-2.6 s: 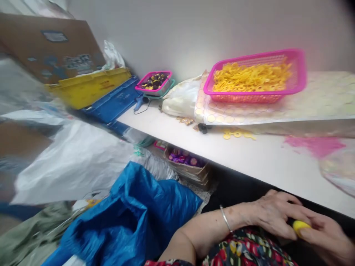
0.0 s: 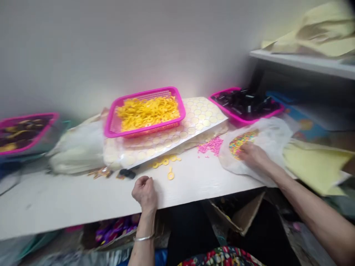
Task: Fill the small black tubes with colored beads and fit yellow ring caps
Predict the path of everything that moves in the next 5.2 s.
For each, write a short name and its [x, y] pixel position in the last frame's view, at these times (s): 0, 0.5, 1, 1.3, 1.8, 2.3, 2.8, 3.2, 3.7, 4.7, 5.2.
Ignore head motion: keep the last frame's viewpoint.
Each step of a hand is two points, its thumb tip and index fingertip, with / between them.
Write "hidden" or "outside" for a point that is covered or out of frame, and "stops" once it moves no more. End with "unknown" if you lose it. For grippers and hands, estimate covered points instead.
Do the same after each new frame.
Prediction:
small open black tube: [130, 174] [156, 168] [186, 161] [206, 156] [226, 147] [231, 148] [216, 161] [208, 167] stops
right hand: [239, 152]/[240, 155] [237, 152]/[236, 153] [233, 150]/[230, 150] [238, 146]/[235, 146] [237, 143]/[234, 141] [238, 148]/[235, 149] [240, 149]/[239, 150] [233, 160]/[230, 157] [218, 183]/[213, 182] [200, 158]/[202, 161] [195, 177]/[199, 180]

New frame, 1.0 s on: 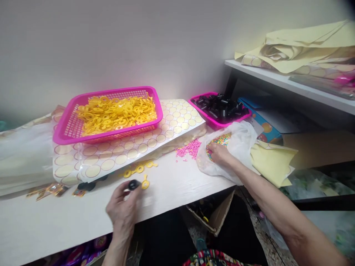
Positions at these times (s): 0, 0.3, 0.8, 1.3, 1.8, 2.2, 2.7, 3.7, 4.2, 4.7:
small open black tube: [163, 170] [184, 163] [204, 152] [209, 153] [194, 167] [186, 175] stops
right hand: [211, 154]/[209, 155] [215, 150]/[213, 150] [214, 148]/[211, 146] [215, 153]/[212, 154] [217, 153]/[216, 154] [210, 165]/[207, 162] [195, 191]/[190, 191] [179, 164]/[181, 167] [171, 188]/[175, 190] [192, 205]/[188, 212]

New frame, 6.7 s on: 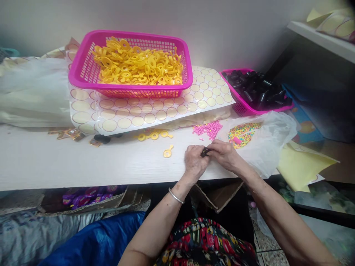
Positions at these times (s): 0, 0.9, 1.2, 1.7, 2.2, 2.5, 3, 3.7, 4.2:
right hand: [209, 151]/[207, 154] [214, 141]/[212, 144] [210, 138]/[209, 139] [216, 150]/[213, 152] [213, 156]/[209, 158] [218, 158]/[217, 162] [219, 160]/[216, 162] [217, 158]/[213, 159] [213, 155]/[209, 157]

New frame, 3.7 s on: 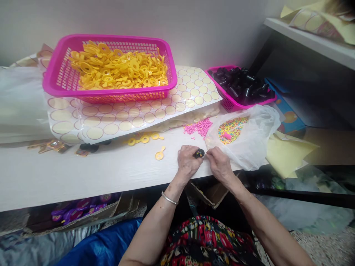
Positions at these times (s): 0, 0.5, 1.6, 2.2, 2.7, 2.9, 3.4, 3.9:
small open black tube: [199, 154] [198, 153] [198, 154] [197, 155] [203, 163] [199, 163] [188, 157] hidden
left hand: [201, 157]/[201, 152] [202, 156]/[202, 153] [200, 157]/[201, 153] [197, 159]/[201, 151] [198, 167]/[209, 157] [200, 166]/[202, 158] [193, 160]/[188, 153] [208, 165]/[210, 163]
right hand: [209, 155]/[205, 156] [204, 152]/[201, 155] [204, 151]/[201, 152] [210, 148]/[206, 149] [212, 147]/[205, 153] [213, 149]/[205, 153] [227, 149]/[211, 147] [227, 152]/[209, 150]

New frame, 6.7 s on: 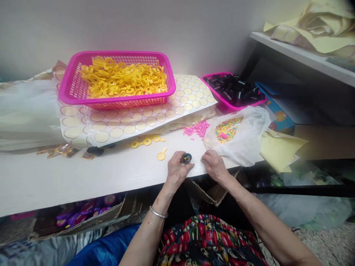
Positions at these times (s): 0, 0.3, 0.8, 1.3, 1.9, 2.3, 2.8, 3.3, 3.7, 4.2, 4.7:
small open black tube: [186, 158] [188, 158] [191, 159] [195, 159] stops
left hand: [192, 164]/[188, 156] [192, 163]/[190, 157] [195, 164]/[194, 158] [198, 164]/[197, 158] [199, 164]/[197, 158] [200, 165]/[197, 158] [203, 164]/[200, 159] [200, 164]/[200, 160] [201, 164]/[200, 160] [203, 164]/[200, 161] [197, 164]/[198, 158]
right hand: [203, 160]/[202, 165] [208, 161]/[203, 163] [210, 157]/[205, 159] [210, 160]/[205, 161] [210, 158]/[209, 163] [209, 158]/[208, 162] [209, 157]/[206, 159] [203, 159]/[199, 164] [202, 159]/[199, 165] [205, 157]/[203, 157] [205, 152]/[205, 155]

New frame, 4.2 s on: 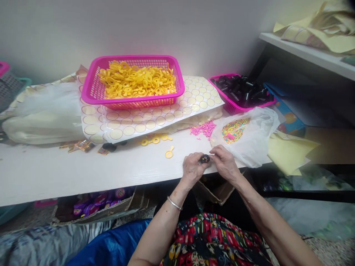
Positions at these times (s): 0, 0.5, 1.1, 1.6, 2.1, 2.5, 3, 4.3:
small open black tube: [205, 159] [203, 159] [201, 157] [199, 154] [205, 151] [228, 132] hidden [201, 154]
left hand: [209, 163]/[206, 160] [204, 163]/[205, 157] [208, 160]/[213, 154] [203, 161]/[201, 152] [213, 156]/[210, 152] [235, 137]/[233, 131] unknown
right hand: [212, 156]/[210, 156] [212, 151]/[212, 154] [216, 144]/[209, 150] [216, 146]/[209, 150] [211, 155]/[205, 151] [239, 128]/[242, 117] [221, 154]/[218, 148] [218, 155]/[214, 157]

